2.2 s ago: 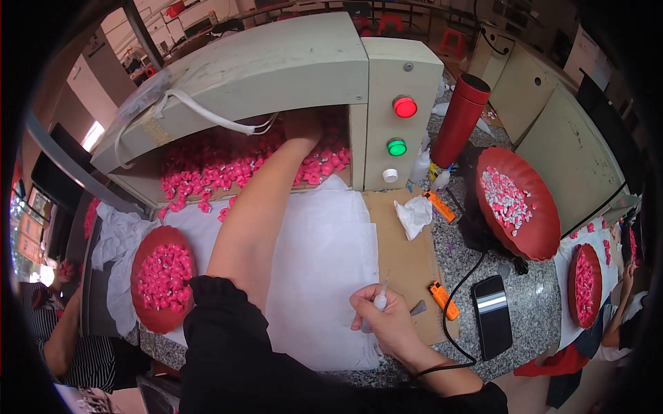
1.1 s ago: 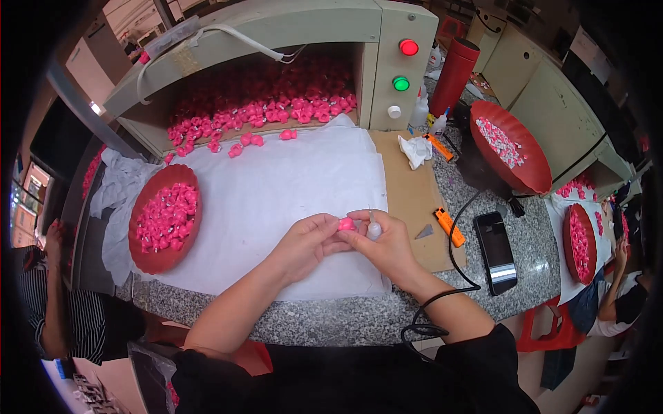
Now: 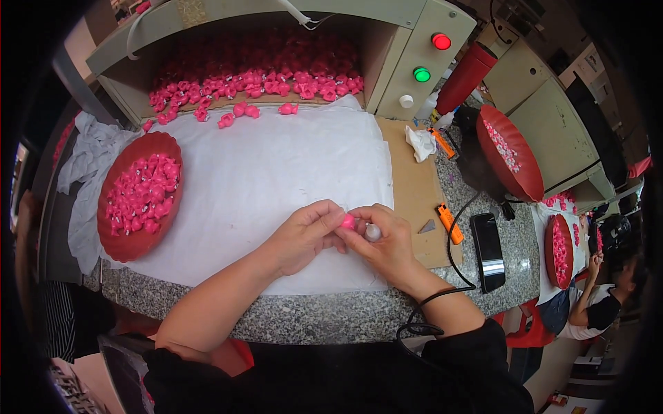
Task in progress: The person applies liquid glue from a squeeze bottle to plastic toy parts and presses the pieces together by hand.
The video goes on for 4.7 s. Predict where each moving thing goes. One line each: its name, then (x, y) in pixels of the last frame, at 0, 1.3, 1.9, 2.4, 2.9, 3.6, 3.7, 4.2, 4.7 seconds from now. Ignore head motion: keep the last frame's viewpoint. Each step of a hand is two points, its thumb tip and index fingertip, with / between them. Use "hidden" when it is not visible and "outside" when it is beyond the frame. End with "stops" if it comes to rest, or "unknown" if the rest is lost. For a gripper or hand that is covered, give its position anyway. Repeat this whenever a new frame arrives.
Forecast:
small translucent glue squeeze bottle: (372, 233) (370, 240) (382, 228) (399, 199) (412, 197) (402, 207) (401, 208) (395, 220) (391, 197)
small pink plastic toy: (348, 221) (348, 224) (338, 218) (331, 213) (330, 219) (331, 220) (331, 221) (332, 224) (334, 209)
left hand: (339, 212)/(350, 225) (341, 211)/(350, 218) (338, 209)/(347, 213) (332, 202)/(340, 207) (333, 208)/(339, 214) (337, 207)/(340, 217) (337, 208)/(339, 217) (342, 211)/(340, 224) (341, 212)/(344, 205)
right hand: (345, 234)/(353, 218) (342, 236)/(353, 221) (370, 209)/(373, 206) (399, 192)/(395, 182) (405, 194)/(406, 191) (385, 209)/(395, 200) (384, 209)/(394, 200) (369, 231)/(388, 213) (392, 195)/(384, 185)

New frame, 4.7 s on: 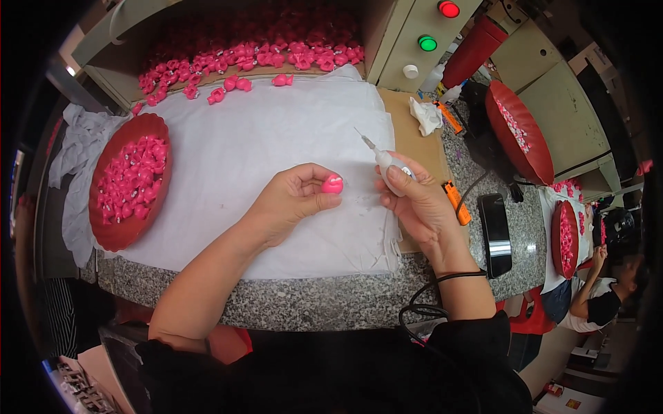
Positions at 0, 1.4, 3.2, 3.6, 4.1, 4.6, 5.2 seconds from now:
small translucent glue squeeze bottle: (394, 172) (381, 206) (380, 205) (380, 205) (380, 204) (381, 205) (370, 214)
small pink plastic toy: (331, 185) (342, 194) (339, 199) (340, 198) (340, 197) (346, 200) (354, 200)
left hand: (339, 188)/(343, 181) (344, 213)/(346, 186) (339, 210)/(340, 188) (338, 209)/(339, 187) (343, 213)/(342, 186) (343, 211)/(344, 191) (350, 211)/(351, 188)
right hand: (395, 170)/(387, 159) (362, 184)/(356, 198) (357, 189)/(352, 202) (358, 188)/(353, 202) (362, 185)/(355, 198) (363, 188)/(354, 200) (369, 185)/(360, 194)

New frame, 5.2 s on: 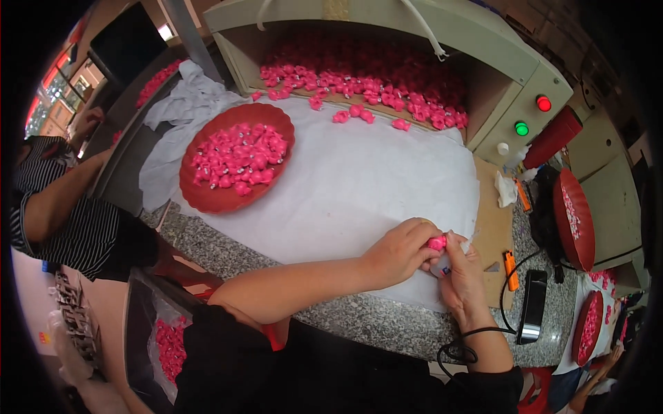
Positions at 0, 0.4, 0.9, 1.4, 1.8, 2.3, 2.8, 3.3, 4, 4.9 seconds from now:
small translucent glue squeeze bottle: (445, 258) (448, 258) (460, 253) (466, 250) (473, 243) (462, 250) (460, 250) stops
small pink plastic toy: (437, 243) (283, 142) hidden hidden hidden hidden hidden hidden hidden hidden
small pink plastic toy: hidden hidden hidden hidden (454, 150) (447, 227) (439, 233) (439, 235) (432, 238) (428, 235)
left hand: (431, 251)/(438, 233) (279, 150)/(280, 131) (413, 108)/(414, 106) (430, 82)/(423, 70) (455, 142)/(456, 150) (441, 224)/(450, 220) (427, 218)/(436, 230) (433, 224)/(440, 237) (433, 224)/(435, 234) (429, 225)/(432, 232)
right hand: (451, 234)/(442, 240) (446, 235)/(438, 239) (447, 241)/(443, 245) (453, 239)/(449, 241) (466, 227)/(456, 231) (454, 236)/(442, 229) (431, 247)/(446, 229) (429, 248)/(445, 232) (425, 250)/(438, 235) (435, 247)/(448, 237)

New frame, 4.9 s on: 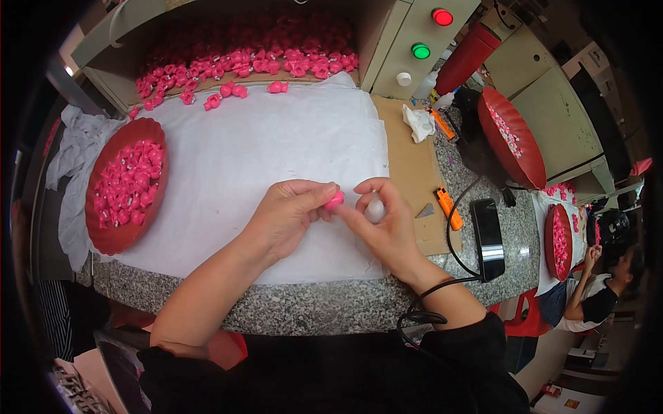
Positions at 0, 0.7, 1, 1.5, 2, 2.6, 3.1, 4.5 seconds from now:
small translucent glue squeeze bottle: (375, 211) (401, 177) (414, 174) (411, 178) (411, 179) (410, 198) (401, 202) (403, 198)
small pink plastic toy: (335, 200) (321, 196) (319, 197) (326, 192) (323, 190) (318, 199) (320, 204) (322, 212)
left hand: (331, 189)/(339, 195) (324, 179)/(328, 190) (324, 179)/(321, 194) (328, 175)/(331, 188) (321, 171)/(331, 184) (321, 181)/(323, 192) (324, 186)/(324, 196) (332, 197)/(330, 202)
right hand: (347, 212)/(360, 195) (407, 167)/(403, 161) (415, 166)/(411, 163) (420, 164)/(409, 170) (419, 166)/(409, 172) (398, 193)/(405, 184) (381, 203)/(395, 191) (382, 192)/(395, 187)

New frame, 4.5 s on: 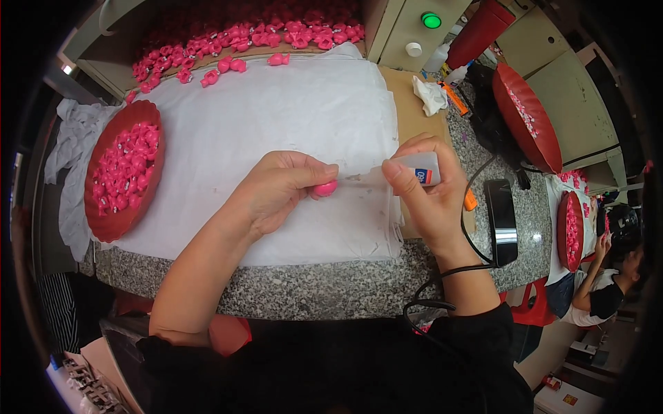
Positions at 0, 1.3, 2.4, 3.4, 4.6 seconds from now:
small translucent glue squeeze bottle: (413, 172) (408, 173) (410, 162) (395, 160) (381, 194)
small pink plastic toy: (325, 186) (322, 184) (323, 176) (334, 166) (342, 168)
left hand: (336, 170)/(335, 176) (330, 163)/(333, 176) (323, 148)/(326, 163) (345, 184)/(344, 162) (341, 186)/(344, 154)
right hand: (390, 164)/(405, 160) (385, 166)/(399, 163) (403, 149)/(405, 153) (403, 152)/(384, 139) (367, 161)/(360, 182)

